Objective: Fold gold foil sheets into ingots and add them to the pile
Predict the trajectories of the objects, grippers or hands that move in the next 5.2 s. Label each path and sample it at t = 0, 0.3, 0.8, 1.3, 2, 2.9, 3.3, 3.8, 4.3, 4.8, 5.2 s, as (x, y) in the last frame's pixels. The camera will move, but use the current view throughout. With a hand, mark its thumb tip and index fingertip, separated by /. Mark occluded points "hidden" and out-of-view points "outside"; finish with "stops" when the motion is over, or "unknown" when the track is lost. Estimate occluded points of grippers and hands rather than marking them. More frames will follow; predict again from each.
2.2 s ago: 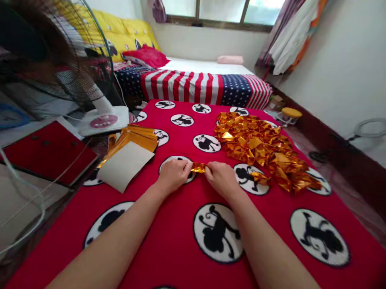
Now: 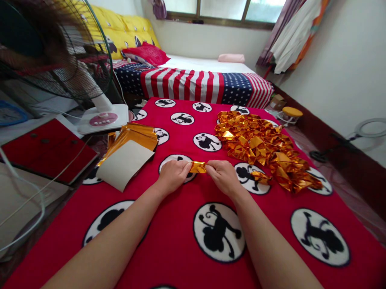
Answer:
right hand: (208, 166)/(210, 176) (207, 167)/(211, 178) (208, 167)/(212, 178) (208, 166)/(213, 176) (207, 167)/(212, 178) (206, 167)/(211, 177) (205, 167)/(209, 178) (206, 167)/(210, 178) (205, 167)/(209, 178) (207, 164)/(211, 173) (207, 165)/(205, 165)

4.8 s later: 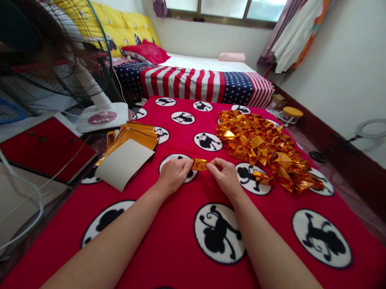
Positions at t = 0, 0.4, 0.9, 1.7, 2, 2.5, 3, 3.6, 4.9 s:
gold foil ingot: (200, 165) (199, 165) (198, 165) (198, 165) (199, 165) (201, 157) (200, 161) (200, 161) (203, 165)
right hand: (208, 163)/(212, 173) (208, 164)/(206, 164) (207, 165)/(206, 167) (208, 164)/(207, 171) (208, 163)/(207, 170) (213, 158)/(214, 168) (210, 161)/(212, 170) (211, 161)/(211, 163) (213, 162)/(210, 163)

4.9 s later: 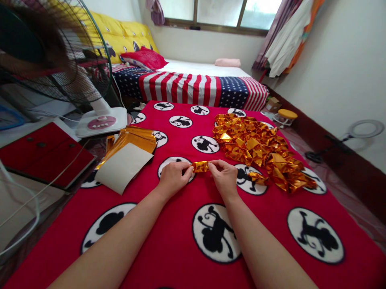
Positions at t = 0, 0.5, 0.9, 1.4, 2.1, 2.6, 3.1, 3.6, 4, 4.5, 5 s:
gold foil ingot: (200, 167) (199, 166) (198, 165) (200, 163) (202, 161) (204, 161) (204, 157) (209, 153) (210, 153) (213, 114) (211, 117)
left hand: (192, 168)/(191, 173) (190, 165)/(188, 171) (190, 164)/(188, 170) (188, 160)/(189, 169) (192, 153)/(190, 161) (175, 145)/(182, 155) (184, 147)/(186, 154) (195, 133)/(195, 135) (202, 133)/(198, 125) stops
right hand: (210, 164)/(207, 165) (209, 162)/(208, 163) (208, 165)/(208, 172) (210, 163)/(209, 171) (214, 157)/(214, 157) (215, 159)/(213, 153) (216, 157)/(214, 159) (219, 156)/(218, 159) (220, 154)/(218, 158) (223, 115)/(221, 116) (220, 116)/(219, 117)

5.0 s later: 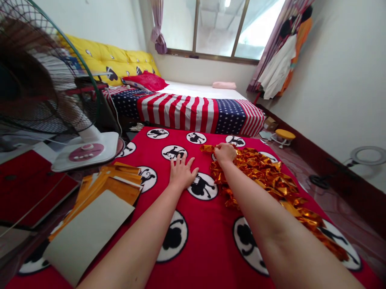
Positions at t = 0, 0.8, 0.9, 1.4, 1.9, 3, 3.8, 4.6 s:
gold foil sheet with white back: (90, 234) (90, 234) (90, 234) (90, 234) (90, 234) (99, 226) (79, 239) (178, 248)
left hand: (198, 168)/(193, 157) (198, 168)/(193, 157) (198, 168)/(193, 157) (189, 205)/(190, 192) (108, 243)/(106, 217) (107, 248)/(101, 241) (73, 246)/(85, 231) (167, 239)/(173, 229)
right hand: (218, 148)/(217, 148) (208, 157)/(207, 155) (198, 186)/(198, 182) (200, 221)/(201, 214) (197, 224)/(196, 219) (197, 226)/(195, 221) (198, 225)/(196, 222) (210, 222)/(207, 214)

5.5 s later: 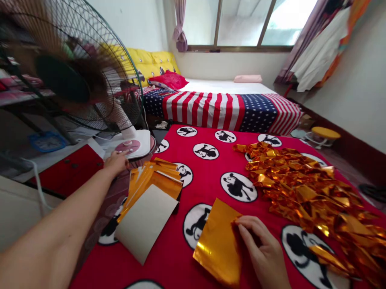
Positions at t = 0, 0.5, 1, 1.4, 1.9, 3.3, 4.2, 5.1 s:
gold foil sheet with white back: (220, 242) (218, 239) (218, 241) (222, 247) (236, 247) (246, 262) (238, 243) (235, 239)
right hand: (240, 226)/(237, 225) (239, 226)/(236, 223) (239, 226)/(236, 224) (248, 232)/(243, 226) (253, 274)/(249, 275) outside/(263, 265) (255, 246)/(258, 245) (254, 231)/(251, 242)

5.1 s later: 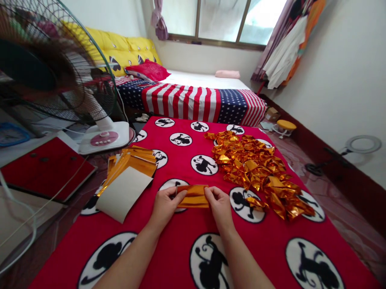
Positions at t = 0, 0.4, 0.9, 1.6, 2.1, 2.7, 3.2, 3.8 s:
left hand: (187, 191)/(188, 190) (184, 189)/(184, 195) (185, 190)/(186, 193) (184, 190)/(185, 191) (182, 192)/(182, 195) (182, 192)/(181, 196) (182, 192)/(181, 195) (185, 195)/(190, 197)

